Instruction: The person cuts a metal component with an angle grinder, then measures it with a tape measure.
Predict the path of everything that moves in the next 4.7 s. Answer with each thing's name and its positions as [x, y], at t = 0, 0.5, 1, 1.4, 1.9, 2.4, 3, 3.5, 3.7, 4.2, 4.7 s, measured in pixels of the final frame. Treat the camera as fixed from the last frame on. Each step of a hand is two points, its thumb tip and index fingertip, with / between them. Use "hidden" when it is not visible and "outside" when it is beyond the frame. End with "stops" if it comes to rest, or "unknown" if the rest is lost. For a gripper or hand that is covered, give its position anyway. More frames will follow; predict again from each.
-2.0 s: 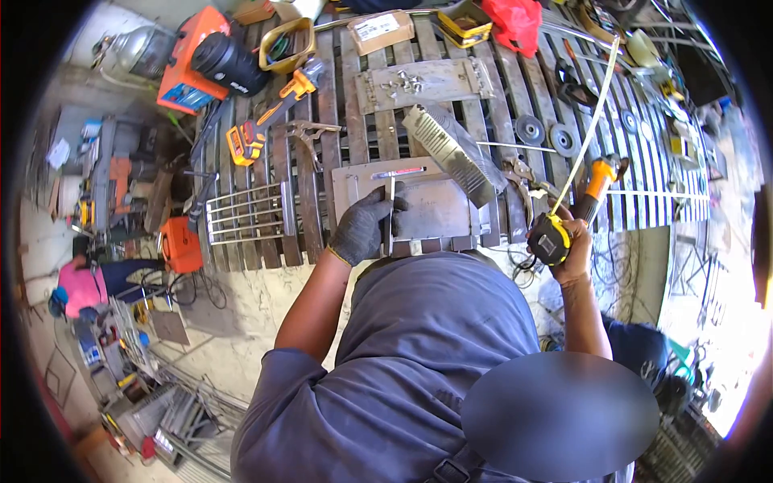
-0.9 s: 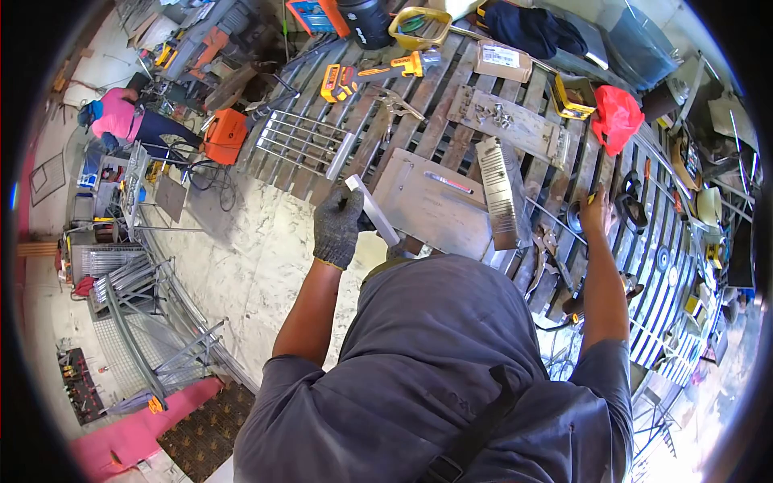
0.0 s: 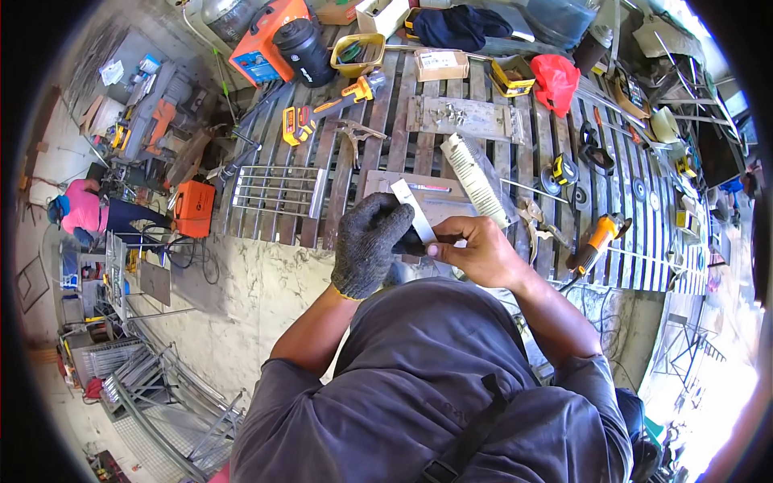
short metal angle strip: [414, 214] [413, 223] [405, 245] [392, 254] [350, 241] [382, 218] [436, 217] [416, 219] [398, 214] [364, 202] [372, 196]
short metal angle strip: hidden hidden hidden hidden [461, 214] [436, 209] [468, 227] [468, 231] [462, 229] [490, 196] [481, 227]
left hand: [406, 212]/[404, 211] [409, 225]/[406, 209] [400, 240]/[392, 217] [373, 272]/[370, 263] [346, 268]/[346, 267] [381, 255]/[381, 249] [426, 255]/[425, 248] [422, 250]/[423, 237] [398, 240]/[395, 235] [362, 219]/[358, 217] [373, 205]/[363, 205]
right hand: [428, 252]/[433, 237] [415, 266]/[430, 259] [430, 254]/[431, 251] [417, 236]/[411, 231] [445, 199]/[445, 194] [437, 221]/[432, 217] [470, 241]/[462, 233] [469, 245]/[463, 237] [461, 238]/[459, 235] [489, 200]/[489, 201] [477, 237]/[479, 237]

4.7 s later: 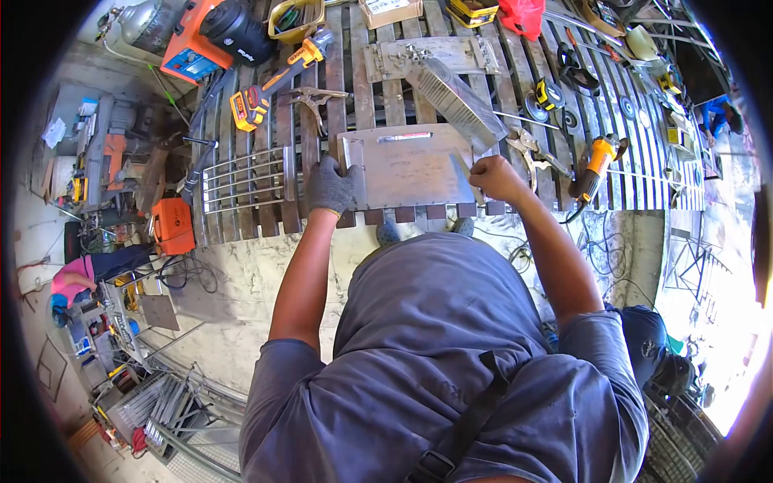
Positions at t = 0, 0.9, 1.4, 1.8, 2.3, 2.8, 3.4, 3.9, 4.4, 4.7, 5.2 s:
short metal angle strip: [347, 161] [414, 168] [405, 167] [402, 165] [402, 163] [403, 168] [400, 166] [391, 152] [401, 151] [406, 164] [407, 176]
short metal angle strip: [473, 169] [424, 168] [416, 165] [413, 164] [413, 162] [414, 168] [411, 166] [409, 154] [422, 153] [431, 163] [433, 171]
left hand: [350, 170]/[340, 173] [413, 183]/[408, 165] [415, 176]/[409, 160] [412, 175]/[405, 158] [409, 173]/[404, 156] [408, 175]/[405, 161] [408, 174]/[402, 162] [404, 153]/[400, 145] [415, 161]/[406, 149] [424, 181]/[422, 148] [431, 187]/[433, 150]
right hand: [471, 181]/[473, 179] [423, 182]/[430, 173] [418, 179]/[415, 164] [414, 179]/[412, 166] [413, 178]/[414, 168] [415, 180]/[410, 168] [411, 179]/[408, 167] [401, 196]/[415, 190] [409, 210]/[421, 197] [417, 225]/[437, 202] [417, 234]/[417, 187]

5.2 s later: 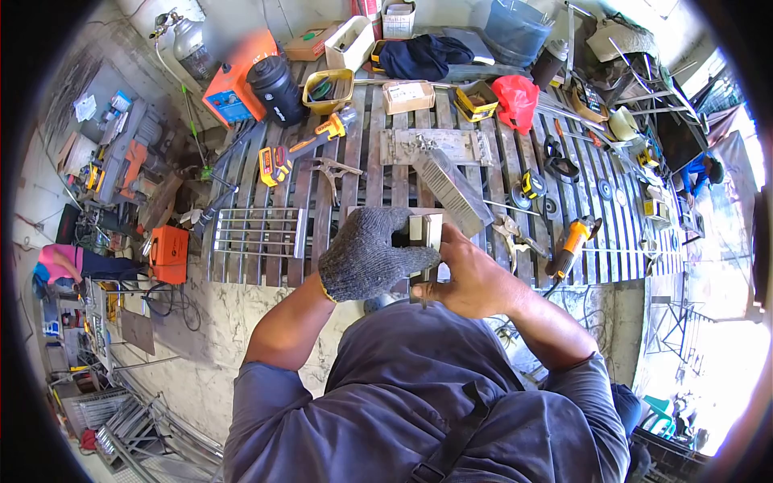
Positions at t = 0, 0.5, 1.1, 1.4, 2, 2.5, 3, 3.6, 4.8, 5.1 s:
short metal angle strip: [415, 245] [434, 231] [423, 237] [417, 251] [421, 259] [427, 259] [421, 230] [407, 248] [412, 230] [411, 229]
short metal angle strip: [432, 245] [447, 231] [440, 235] [449, 239] [451, 254] [445, 257] [429, 229] [415, 248] [421, 230] [421, 229]
left hand: [432, 254]/[435, 228] [445, 251]/[436, 232] [434, 240]/[423, 221] [426, 244]/[423, 226] [418, 228]/[429, 220] [437, 236]/[433, 229] [427, 240]/[426, 222] [411, 257]/[408, 243] [420, 243]/[415, 227] [419, 244]/[417, 225]
right hand: [416, 292]/[419, 257] [425, 288]/[406, 251] [428, 268]/[422, 238] [444, 252]/[434, 236] [460, 267]/[468, 256] [460, 270]/[456, 265] [424, 253]/[429, 230] [413, 260]/[412, 250] [416, 246]/[423, 239] [416, 247]/[424, 241]

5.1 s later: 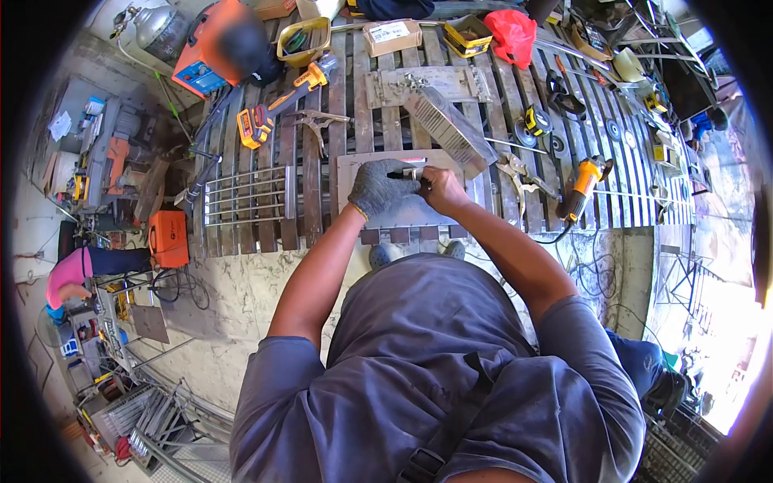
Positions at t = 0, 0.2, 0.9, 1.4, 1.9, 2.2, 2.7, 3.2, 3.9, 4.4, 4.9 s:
short metal angle strip: [407, 173] [407, 174] [412, 165] [476, 155] [481, 137] [485, 123] [494, 94] [486, 94] [505, 95] [475, 92] [448, 96]
short metal angle strip: [418, 173] [418, 173] [424, 162] [502, 140] [572, 110] [569, 122] hidden hidden hidden hidden outside
left hand: [417, 189]/[413, 168] [417, 188]/[415, 166] [421, 178]/[413, 167] [482, 169]/[472, 146] [470, 156]/[482, 130] [478, 162]/[482, 126] [554, 211]/[576, 167] [484, 195]/[513, 168] [486, 171]/[518, 172] [459, 97]/[480, 57] [461, 87]/[466, 68]
right hand: [414, 192]/[423, 184] [414, 191]/[421, 183] [412, 190]/[416, 178] [437, 179]/[429, 160] [449, 175]/[441, 129] [437, 165]/[440, 121] [513, 138]/[529, 90] [528, 83]/[538, 62] [534, 83]/[531, 71] [507, 94]/[496, 72] [503, 113]/[477, 86]

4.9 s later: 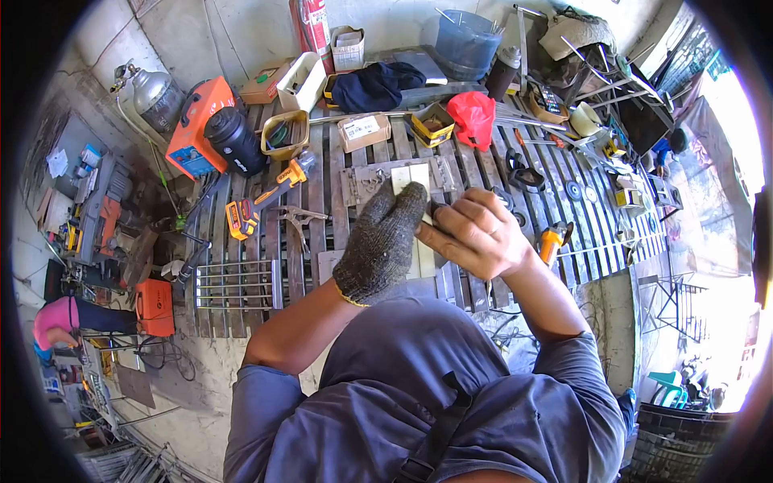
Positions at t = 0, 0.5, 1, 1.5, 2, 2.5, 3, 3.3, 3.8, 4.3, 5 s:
yellow and black tape measure: [501, 198] [501, 198] [501, 198] [501, 198] [501, 198] [501, 198] [501, 198] [501, 198] [497, 198] [467, 235] [465, 298]
short metal angle strip: [407, 223] [397, 230] [403, 225] [401, 224] [402, 220] [403, 223] [388, 249] [365, 279] [389, 258] [367, 262] [348, 260]
short metal angle strip: [426, 221] [417, 226] [421, 220] [418, 218] [423, 218] [423, 222] [411, 250] [420, 275] stops
left hand: [417, 215]/[422, 196] [410, 218]/[413, 198] [406, 224]/[410, 185] [406, 223]/[408, 184] [413, 234]/[418, 188] [414, 233]/[426, 196] [399, 225]/[402, 238] [378, 272]/[374, 273] [396, 269]/[392, 262] [385, 268]/[383, 264] [365, 277]/[361, 286]
right hand: [451, 235]/[427, 223] [422, 250]/[438, 260] [421, 234]/[432, 251] [418, 239]/[429, 247] [424, 253]/[435, 250] [422, 260]/[437, 257] [409, 263]/[418, 275] [420, 289]/[427, 289] [488, 209]/[505, 182] [466, 255]/[460, 224] [460, 310]/[456, 296]

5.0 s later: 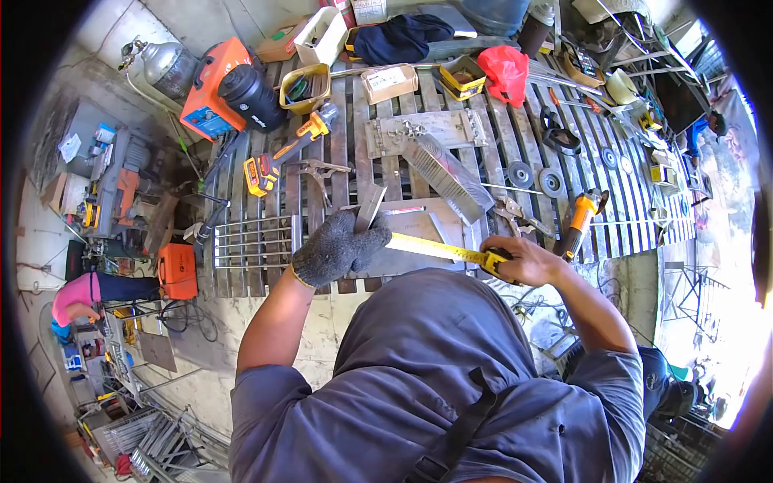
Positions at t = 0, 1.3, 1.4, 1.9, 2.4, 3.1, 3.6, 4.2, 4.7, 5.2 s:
yellow and black tape measure: [496, 260] [569, 236] [579, 223] [603, 147] [621, 128] [649, 136] [658, 139] [649, 138] stops
short metal angle strip: [368, 213] [373, 207] [374, 189] [362, 36] [347, 50] [327, 68] [327, 78] [336, 73] [327, 80] [327, 81]
left hand: [387, 230]/[382, 241] [361, 214]/[360, 195] [363, 200]/[357, 175] [348, 39]/[333, 27] [292, 40]/[288, 21] [264, 69]/[255, 47] [263, 80]/[253, 56] [231, 83]/[260, 53] [230, 87]/[261, 60] [225, 89]/[255, 57]
right hand: [490, 273]/[485, 257] [551, 237]/[550, 233] [562, 226]/[562, 221] [593, 150]/[590, 146] [612, 131]/[610, 125] [639, 140]/[639, 133] [649, 144]/[651, 134] [642, 145]/[643, 134] stops

